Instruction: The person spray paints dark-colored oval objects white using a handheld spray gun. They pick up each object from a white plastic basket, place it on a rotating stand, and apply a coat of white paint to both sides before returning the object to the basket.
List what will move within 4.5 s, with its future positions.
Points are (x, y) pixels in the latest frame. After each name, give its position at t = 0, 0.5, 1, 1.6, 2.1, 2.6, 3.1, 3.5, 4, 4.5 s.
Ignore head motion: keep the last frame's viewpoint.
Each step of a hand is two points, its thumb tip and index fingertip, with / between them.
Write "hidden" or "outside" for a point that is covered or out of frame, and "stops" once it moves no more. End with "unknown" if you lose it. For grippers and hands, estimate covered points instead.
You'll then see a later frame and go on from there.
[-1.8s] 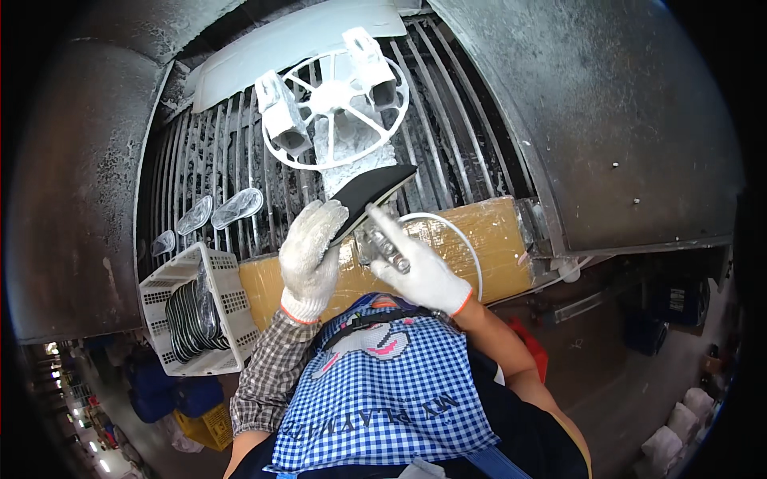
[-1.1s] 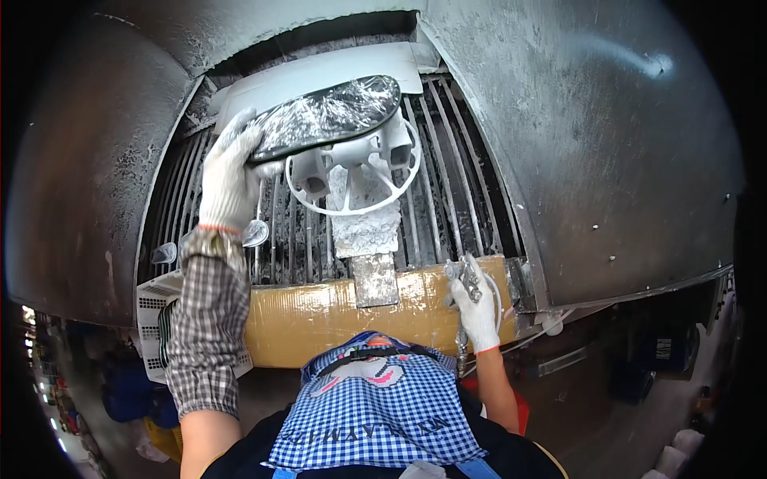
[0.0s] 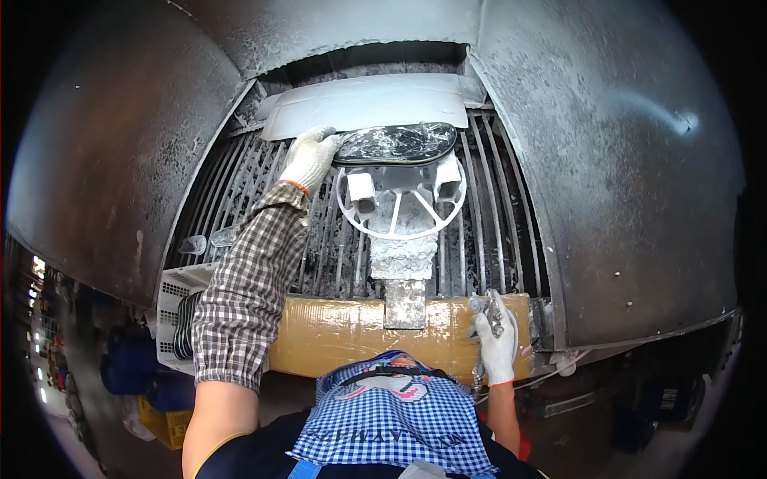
metal spray gun: (490, 314) (482, 270) (397, 213) (438, 204) (468, 209) (498, 213) (528, 221) (517, 236) (511, 236) (494, 219)
left hand: (336, 138)/(332, 131) (345, 230)/(339, 221) (390, 248)/(400, 233) (389, 250)/(399, 229) (379, 249)/(390, 230) (358, 243)/(372, 226) (334, 230)/(346, 218) (381, 246)/(394, 233) (349, 237)/(366, 223) (326, 223)/(338, 214)
right hand: (480, 315)/(494, 293) (477, 277)/(485, 247) (394, 228)/(400, 179) (435, 214)/(443, 179) (466, 213)/(473, 181) (498, 213)/(507, 185) (530, 221)/(539, 192) (520, 241)/(524, 207) (514, 237)/(514, 204) (490, 224)/(495, 191)

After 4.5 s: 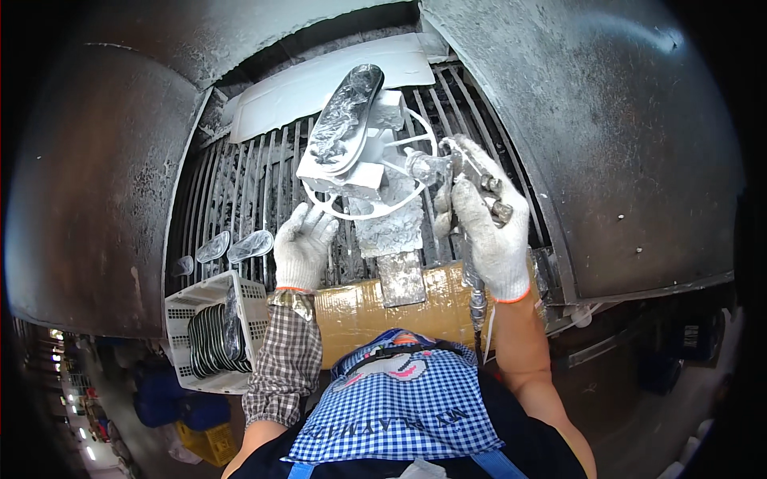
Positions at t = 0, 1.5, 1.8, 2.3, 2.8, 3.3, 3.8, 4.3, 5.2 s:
metal spray gun: (460, 177) (460, 143) (415, 170) (450, 155) (501, 155) (495, 179) (507, 189) (491, 194) (459, 164)
left hand: (296, 216)/(308, 203) (320, 218)/(335, 204) (321, 219)/(335, 203) (312, 219)/(327, 206) (296, 210)/(306, 201) (352, 217)/(366, 208) (323, 218)/(338, 208) (296, 213)/(307, 206) (328, 226)/(345, 210)
right hand: (454, 185)/(457, 145) (451, 151)/(460, 117) (411, 186)/(412, 145) (444, 162)/(450, 128) (500, 155)/(505, 124) (496, 182)/(498, 143) (510, 195)/(512, 156) (495, 203)/(492, 161) (452, 173)/(461, 138)

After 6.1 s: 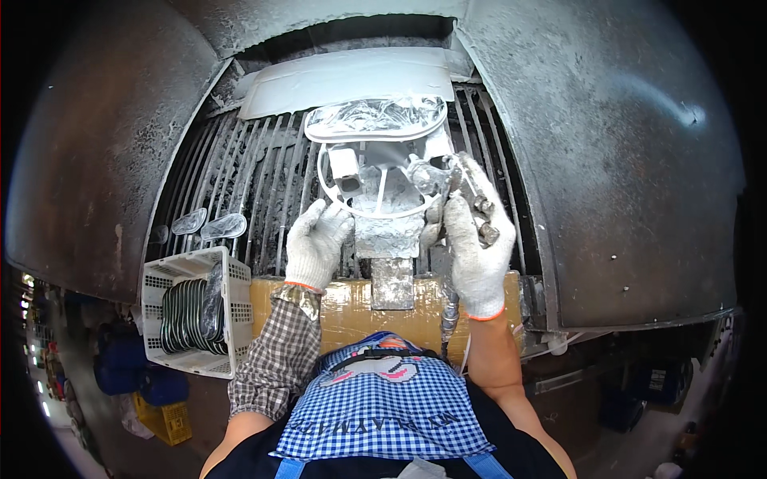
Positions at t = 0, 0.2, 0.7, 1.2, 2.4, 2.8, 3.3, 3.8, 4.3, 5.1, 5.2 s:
plastic-wrapped oval shoe sole: (375, 119) (376, 119) (376, 119) (363, 117) (278, 218) stops
plastic-wrapped oval shoe sole: (212, 302) (212, 302) (212, 302) (212, 302) (212, 302) (212, 302) (212, 302) (210, 297) (236, 275) (413, 260) (411, 260)
metal spray gun: (457, 189) (481, 196) (502, 243) (477, 278) (455, 281) (451, 281) (444, 280) (451, 283) (450, 281) (420, 292) (411, 296)
left hand: (313, 206)/(325, 199) (311, 206)/(322, 198) (369, 205)/(385, 200) (397, 121)/(403, 118) (281, 222)/(290, 217) (294, 269)/(295, 264) (222, 331)/(189, 322) (205, 313)/(198, 307) (207, 296)/(213, 286) (372, 274)/(387, 265) (371, 271)/(385, 264)
right hand: (448, 200)/(457, 163) (478, 205)/(485, 169) (504, 245)/(513, 219) (462, 293)/(478, 256) (442, 294)/(450, 272) (441, 292)/(448, 272) (433, 289)/(435, 274) (439, 291)/(442, 277) (438, 289)/(451, 256) (414, 305)/(426, 255) (406, 312)/(414, 262)

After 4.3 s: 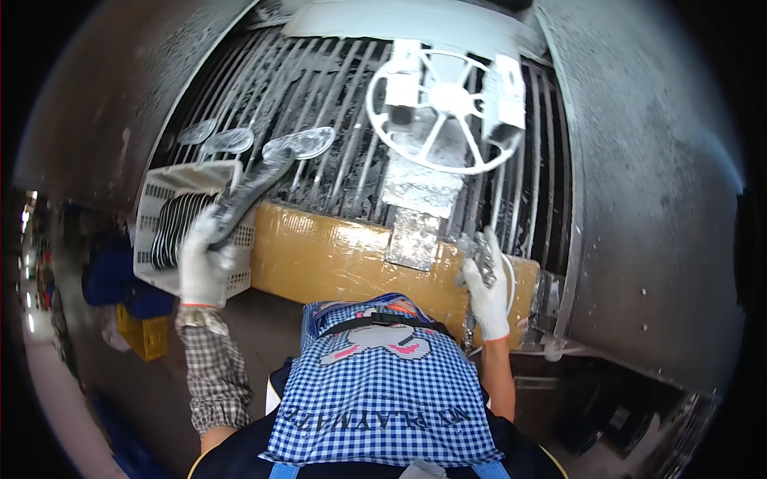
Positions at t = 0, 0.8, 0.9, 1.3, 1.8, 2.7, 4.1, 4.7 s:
plastic-wrapped oval shoe sole: (248, 198) (454, 225) (452, 224) (452, 225) (472, 223) (484, 52) (474, 46) (467, 49)
metal spray gun: (479, 256) (448, 260) (439, 263) (444, 259) (502, 264) (511, 269) (487, 185) (516, 155)
left hand: (209, 217)/(219, 205) (403, 227)/(419, 220) (401, 223)/(417, 219) (399, 224)/(414, 218) (387, 201)/(388, 167) (402, 25)/(396, 16) (432, 169)/(444, 158) (439, 167)/(453, 159)
right hand: (467, 262)/(487, 230) (437, 272)/(466, 222) (429, 278)/(453, 226) (434, 273)/(459, 224) (488, 260)/(512, 238) (498, 271)/(518, 248) (479, 214)/(489, 153) (517, 167)/(530, 123)

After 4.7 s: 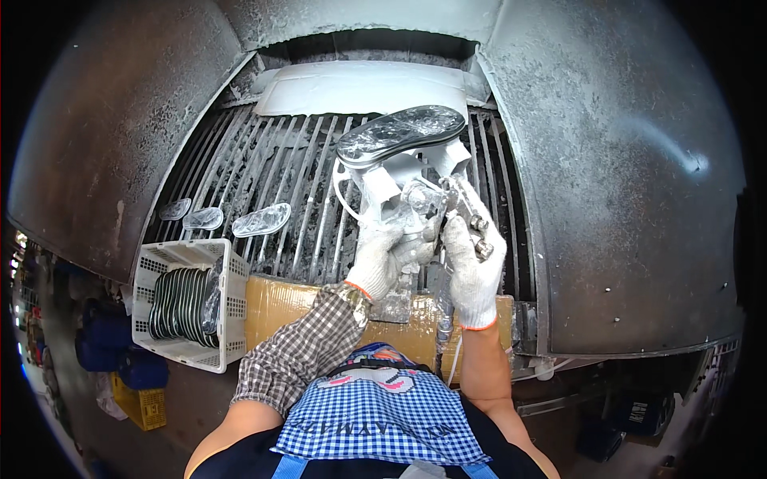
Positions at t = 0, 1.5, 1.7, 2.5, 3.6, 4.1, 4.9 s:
plastic-wrapped oval shoe sole: (400, 134) (410, 134) (410, 134) (416, 131) (422, 140) (416, 140) (407, 136)
metal spray gun: (448, 210) (514, 204) (501, 209) (536, 207) (533, 239) (503, 230) (496, 202)
left hand: (399, 229)/(410, 221) (391, 226)/(402, 218) (390, 225)/(404, 219) (354, 221)/(371, 217) (354, 221)/(373, 218) (319, 202)/(339, 201) (297, 165)/(320, 166)
right hand: (448, 220)/(457, 181) (512, 206)/(522, 181) (504, 213)/(510, 185) (534, 209)/(540, 183) (540, 240)/(537, 210) (505, 237)/(505, 204) (501, 204)/(502, 178)

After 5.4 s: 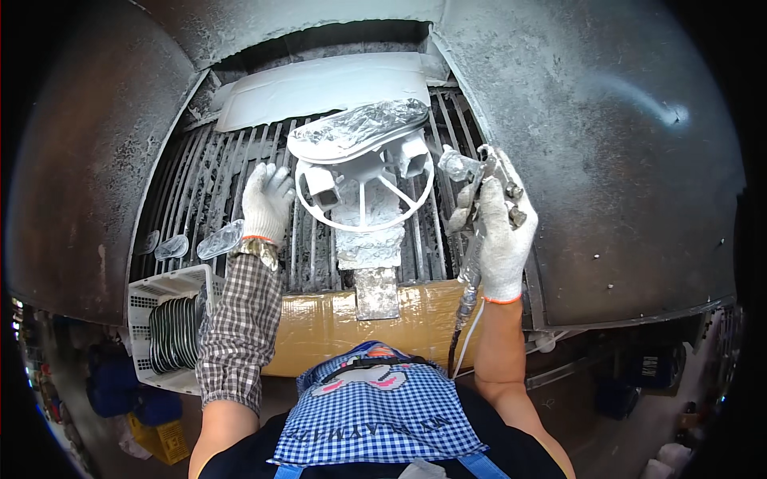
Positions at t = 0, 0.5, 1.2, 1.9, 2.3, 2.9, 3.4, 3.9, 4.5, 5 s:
metal spray gun: (484, 178) (472, 189) (460, 196) (495, 229) (497, 232) (477, 230) (462, 188) (445, 206) (458, 244) (461, 272)
left hand: (258, 165)/(274, 166) (331, 233)/(342, 227) (331, 230)/(344, 220) (294, 222)/(311, 211) (302, 220)/(315, 213) (307, 224)/(325, 210) (274, 205)/(291, 199) (264, 183)/(278, 180) (252, 197)/(255, 186) (358, 139)/(361, 142)
right hand: (488, 178)/(488, 150) (461, 198)/(476, 163) (454, 210)/(462, 172) (501, 236)/(503, 198) (500, 243)/(500, 204) (478, 241)/(475, 199) (461, 194)/(465, 161) (438, 217)/(445, 176) (455, 253)/(460, 216) (446, 287)/(466, 247)

